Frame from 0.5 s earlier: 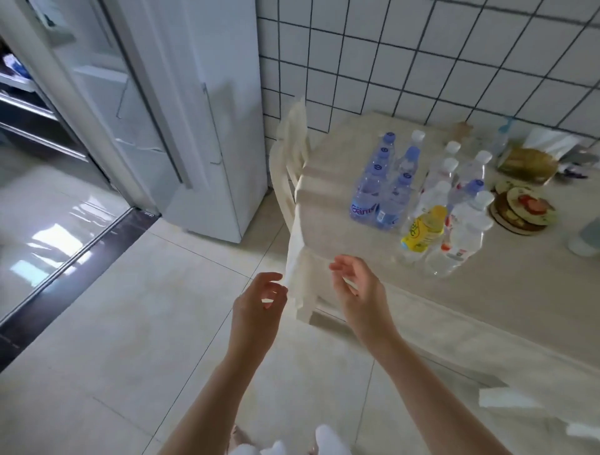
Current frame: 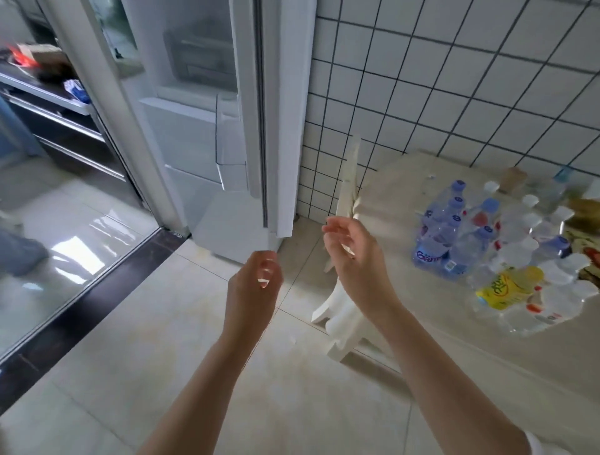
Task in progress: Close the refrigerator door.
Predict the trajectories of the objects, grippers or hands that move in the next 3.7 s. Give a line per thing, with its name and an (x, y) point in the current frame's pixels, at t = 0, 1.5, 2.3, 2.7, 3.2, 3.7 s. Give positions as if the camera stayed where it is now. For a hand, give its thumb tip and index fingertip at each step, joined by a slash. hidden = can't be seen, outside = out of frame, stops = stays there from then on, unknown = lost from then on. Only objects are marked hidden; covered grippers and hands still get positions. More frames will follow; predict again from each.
white refrigerator door: (258, 113) (164, 57) (162, 38) (183, 30) (206, 31) (210, 34)
left hand: (274, 269)/(277, 260) (105, 157)/(97, 145) (75, 94)/(49, 76) (102, 63)/(73, 51) (131, 55)/(112, 41) (143, 61)/(124, 45)
right hand: (328, 234)/(326, 221) (100, 133)/(109, 104) (96, 100)/(82, 71) (131, 82)/(111, 59) (158, 77)/(140, 52) (163, 75)/(146, 52)

